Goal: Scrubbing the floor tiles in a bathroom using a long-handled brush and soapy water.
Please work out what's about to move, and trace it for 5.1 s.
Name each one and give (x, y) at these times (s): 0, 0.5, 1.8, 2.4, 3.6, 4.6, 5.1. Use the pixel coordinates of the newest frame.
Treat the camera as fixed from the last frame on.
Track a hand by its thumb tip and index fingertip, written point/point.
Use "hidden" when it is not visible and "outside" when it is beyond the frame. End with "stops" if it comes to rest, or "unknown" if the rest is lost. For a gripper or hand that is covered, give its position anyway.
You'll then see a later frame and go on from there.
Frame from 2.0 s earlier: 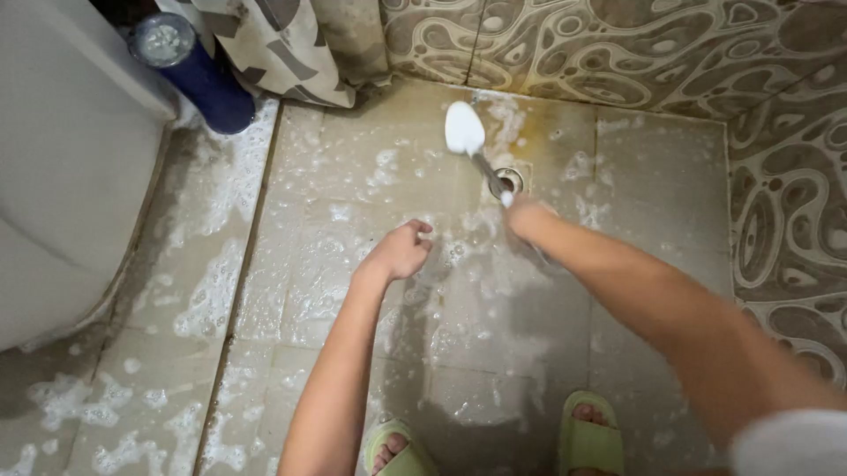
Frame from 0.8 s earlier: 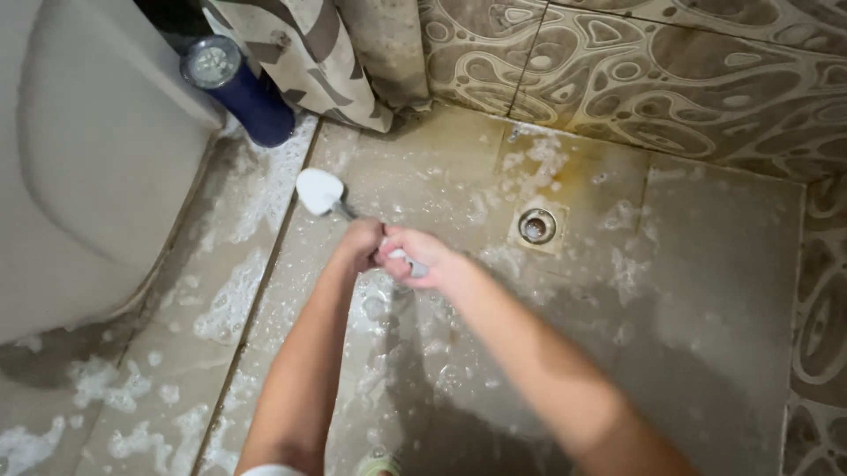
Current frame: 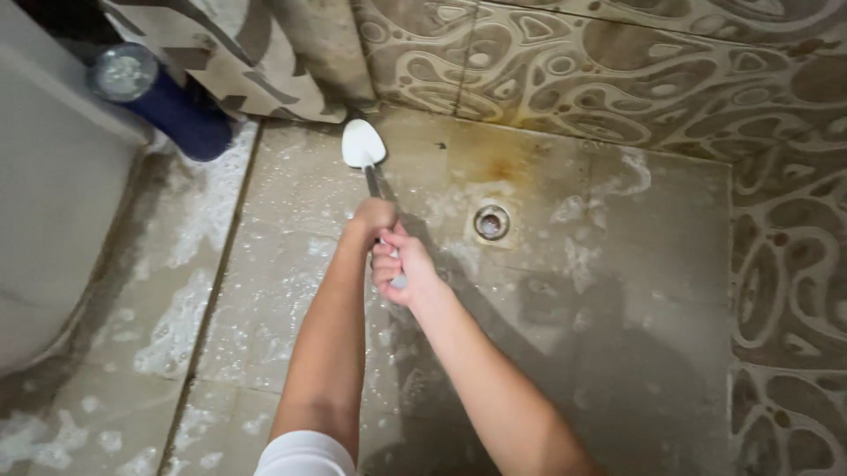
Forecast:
long-handled scrub brush with white head: (372, 181) (548, 208) (604, 236) (545, 222) (426, 161) (527, 202) (417, 196)
left hand: (390, 220)/(398, 228) (558, 256)/(554, 256) (620, 277)/(617, 286) (555, 278)/(542, 275) (448, 169)/(450, 183) (536, 223)/(527, 219) (425, 216)/(431, 227)
right hand: (382, 229)/(390, 233) (567, 267)/(562, 277) (628, 301)/(628, 319) (554, 297)/(556, 304) (478, 202)/(472, 186) (565, 264)/(574, 270) (437, 262)/(444, 274)

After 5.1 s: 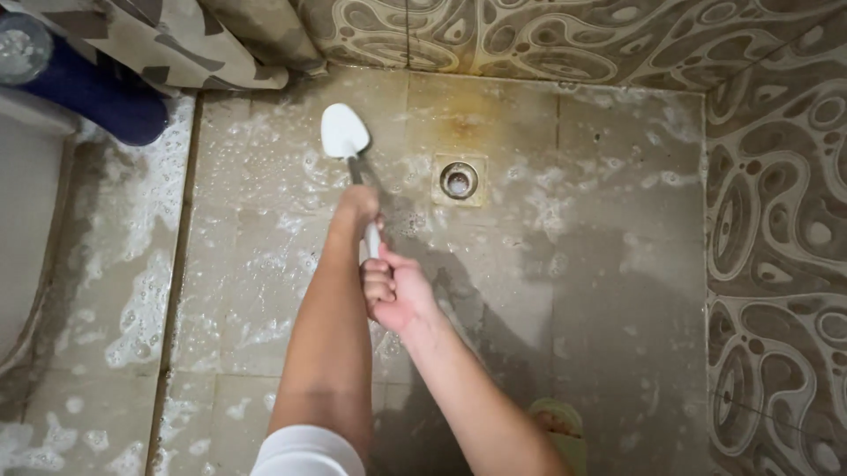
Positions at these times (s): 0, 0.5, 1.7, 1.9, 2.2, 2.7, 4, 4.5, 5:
long-handled scrub brush with white head: (356, 173) (459, 171) (328, 137) (432, 110) (477, 108) (479, 80) (508, 109) (428, 107) (416, 97)
left hand: (374, 193)/(382, 205) (485, 201)/(476, 201) (370, 161)/(358, 147) (485, 170)/(484, 176) (527, 157)/(510, 151) (532, 141)/(513, 132) (541, 146)/(538, 156) (476, 158)/(461, 176) (473, 148)/(448, 141)
right hand: (379, 243)/(387, 255) (469, 255)/(478, 257) (398, 207)/(399, 208) (493, 178)/(497, 173) (522, 171)/(519, 160) (530, 156)/(530, 156) (551, 174)/(555, 167) (470, 177)/(460, 173) (470, 150)/(467, 155)

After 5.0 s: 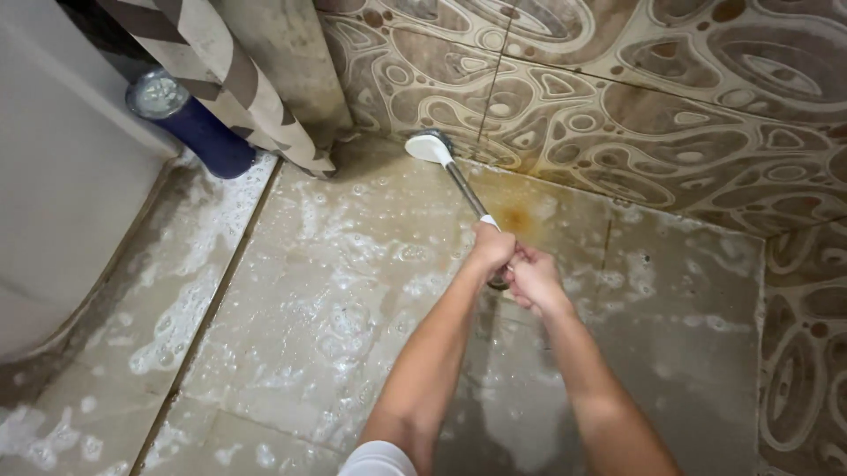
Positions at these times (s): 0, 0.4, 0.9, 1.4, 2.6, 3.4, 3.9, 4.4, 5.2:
long-handled scrub brush with white head: (468, 193) (472, 198) (567, 224) (512, 201) (619, 212) (522, 210) (725, 259) (448, 200) (494, 225)
left hand: (514, 246)/(491, 234) (514, 247)/(511, 241) (631, 265)/(602, 261) (579, 236)/(553, 239) (683, 217)/(681, 219) (563, 251)/(567, 233) (758, 284)/(752, 298) (464, 226)/(461, 233) (508, 255)/(501, 257)
right hand: (512, 252)/(508, 256) (519, 260)/(517, 257) (627, 282)/(628, 276) (570, 259)/(574, 270) (718, 243)/(746, 256) (600, 253)/(604, 258) (783, 306)/(782, 312) (498, 259)/(501, 263) (529, 292)/(524, 298)

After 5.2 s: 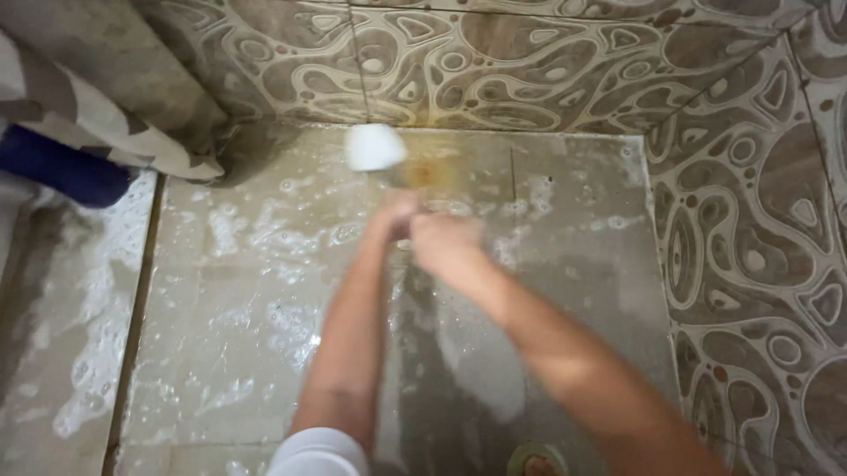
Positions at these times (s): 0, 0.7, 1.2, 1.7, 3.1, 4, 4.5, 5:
long-handled scrub brush with white head: (394, 185) (377, 224) (377, 219) (331, 250) (499, 254) (579, 261) (596, 223) (566, 227)
left hand: (421, 213)/(416, 216) (428, 246)/(415, 251) (426, 240)/(430, 234) (393, 251)/(389, 250) (531, 274)/(528, 278) (575, 263)/(566, 280) (480, 261)/(484, 261) (442, 240)/(444, 244)
right hand: (431, 239)/(429, 246) (453, 299)/(458, 301) (442, 285)/(438, 275) (394, 306)/(416, 308) (557, 364)/(569, 375) (645, 345)/(637, 310) (625, 298)/(619, 287) (593, 296)/(595, 293)

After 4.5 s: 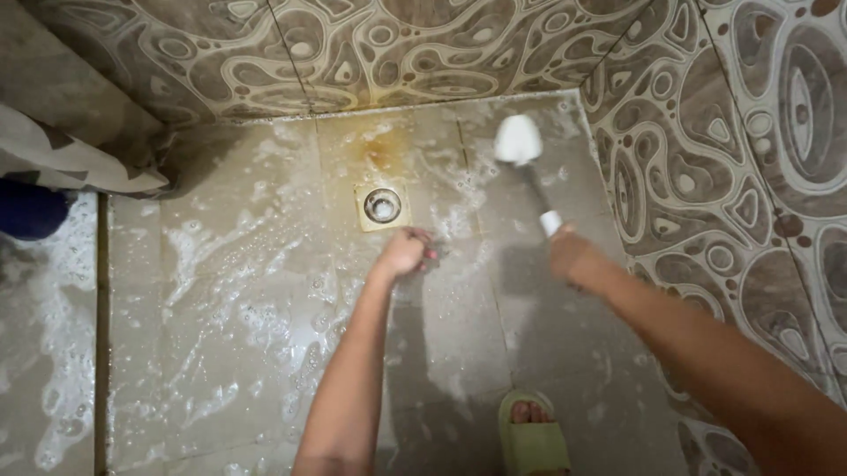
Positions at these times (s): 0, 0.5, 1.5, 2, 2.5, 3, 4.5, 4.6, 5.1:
long-handled scrub brush with white head: (536, 192) (503, 197) (481, 267) (508, 196) (510, 199) (501, 184) (262, 222) (217, 204) (394, 147)
left hand: (424, 242)/(430, 241) (384, 227)/(388, 230) (559, 307)/(556, 301) (559, 241)/(557, 239) (554, 255)/(554, 246) (545, 226)/(544, 222) (361, 246)/(343, 234) (296, 240)/(288, 226) (459, 187)/(454, 162)
right hand: (572, 258)/(566, 249) (537, 259)/(539, 256) (584, 328)/(593, 327) (561, 242)/(588, 268) (571, 256)/(595, 269) (555, 226)/(570, 249) (331, 236)/(342, 223) (259, 237)/(257, 234) (445, 164)/(455, 170)

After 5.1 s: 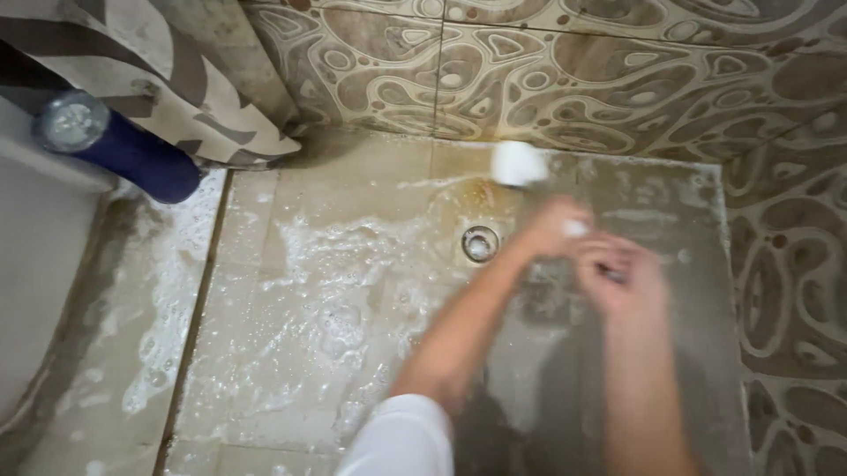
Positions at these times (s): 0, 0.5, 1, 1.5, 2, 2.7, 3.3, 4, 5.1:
long-handled scrub brush with white head: (543, 196) (397, 166) (302, 231) (338, 152) (332, 170) (301, 246) (436, 176) (454, 185) (269, 296)
left hand: (597, 250)/(594, 220) (445, 194)/(439, 189) (349, 257)/(345, 257) (391, 149)/(392, 156) (393, 175)/(393, 181) (370, 273)/(358, 277) (496, 202)/(500, 201) (520, 217)/(519, 215) (357, 322)/(338, 322)
right hand: (609, 234)/(619, 243) (417, 193)/(427, 194) (322, 269)/(332, 265) (362, 151)/(373, 155) (398, 173)/(389, 164) (359, 290)/(360, 288) (485, 197)/(494, 194) (498, 212)/(513, 220) (337, 333)/(355, 343)

